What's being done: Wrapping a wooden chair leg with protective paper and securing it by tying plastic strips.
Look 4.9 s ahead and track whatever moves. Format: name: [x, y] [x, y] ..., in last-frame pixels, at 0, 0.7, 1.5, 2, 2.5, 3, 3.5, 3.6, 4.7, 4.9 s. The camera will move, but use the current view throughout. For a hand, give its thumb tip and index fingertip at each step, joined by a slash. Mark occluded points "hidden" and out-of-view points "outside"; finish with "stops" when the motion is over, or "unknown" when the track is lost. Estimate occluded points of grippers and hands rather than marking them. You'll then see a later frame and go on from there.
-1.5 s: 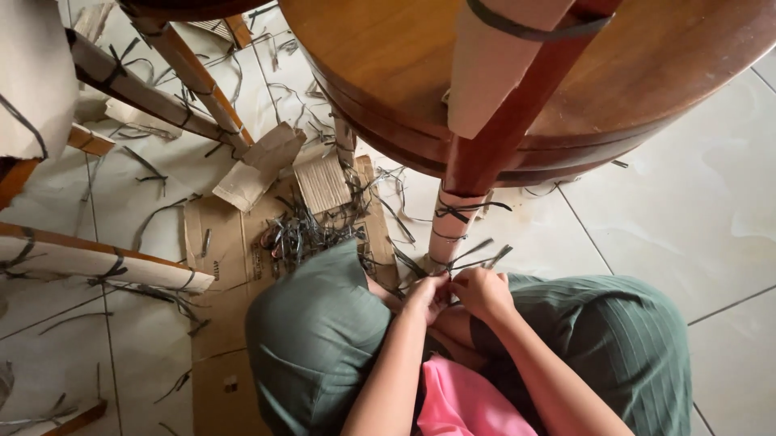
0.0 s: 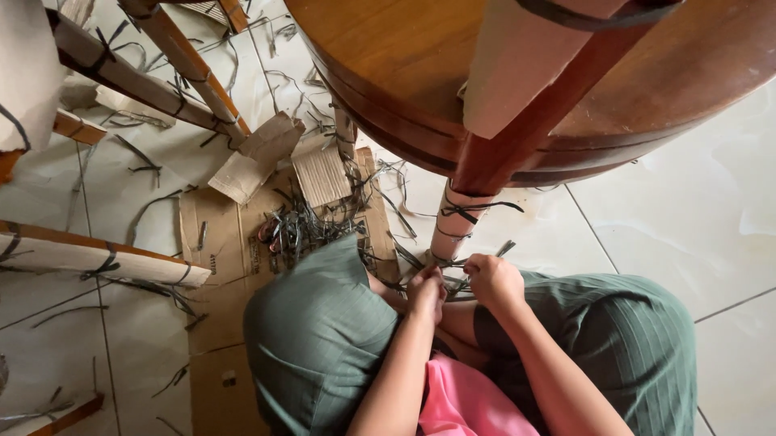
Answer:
black plastic strip: hidden hidden [458, 278] [443, 269] [461, 227] [450, 244] [438, 246] [440, 247] [447, 260] [470, 252]
left hand: [437, 269]/[441, 267] [436, 262]/[424, 262] [452, 329]/[438, 329] [433, 332]/[429, 327] [439, 283]/[427, 245] [456, 248]/[447, 221] [448, 246]/[443, 235] [449, 244]/[445, 232] [435, 273]/[430, 264] [453, 287]/[454, 270]
right hand: [471, 269]/[467, 272] [476, 270]/[499, 258] [466, 317]/[468, 309] [454, 273]/[452, 273] [490, 240]/[484, 236] [459, 243]/[458, 231] [442, 245]/[453, 224] [442, 244]/[455, 226] [460, 269]/[461, 266] [485, 258]/[482, 254]

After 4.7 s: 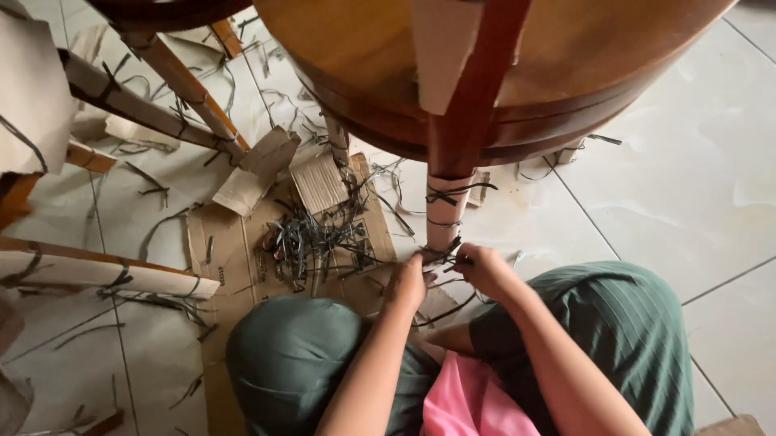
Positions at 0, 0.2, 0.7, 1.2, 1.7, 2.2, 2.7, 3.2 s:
black plastic strip: [444, 258] [464, 247] [469, 267] [401, 287] [372, 315] [321, 395] outside outside
left hand: [432, 270]/[427, 262] [450, 282]/[450, 266] [470, 297]/[477, 299] [396, 277]/[397, 259] [334, 334]/[326, 314] outside outside outside
right hand: [457, 266]/[458, 262] [479, 252]/[476, 248] [479, 252]/[472, 254] [396, 323]/[391, 285] [393, 327]/[411, 326] [369, 362]/[362, 360] outside outside

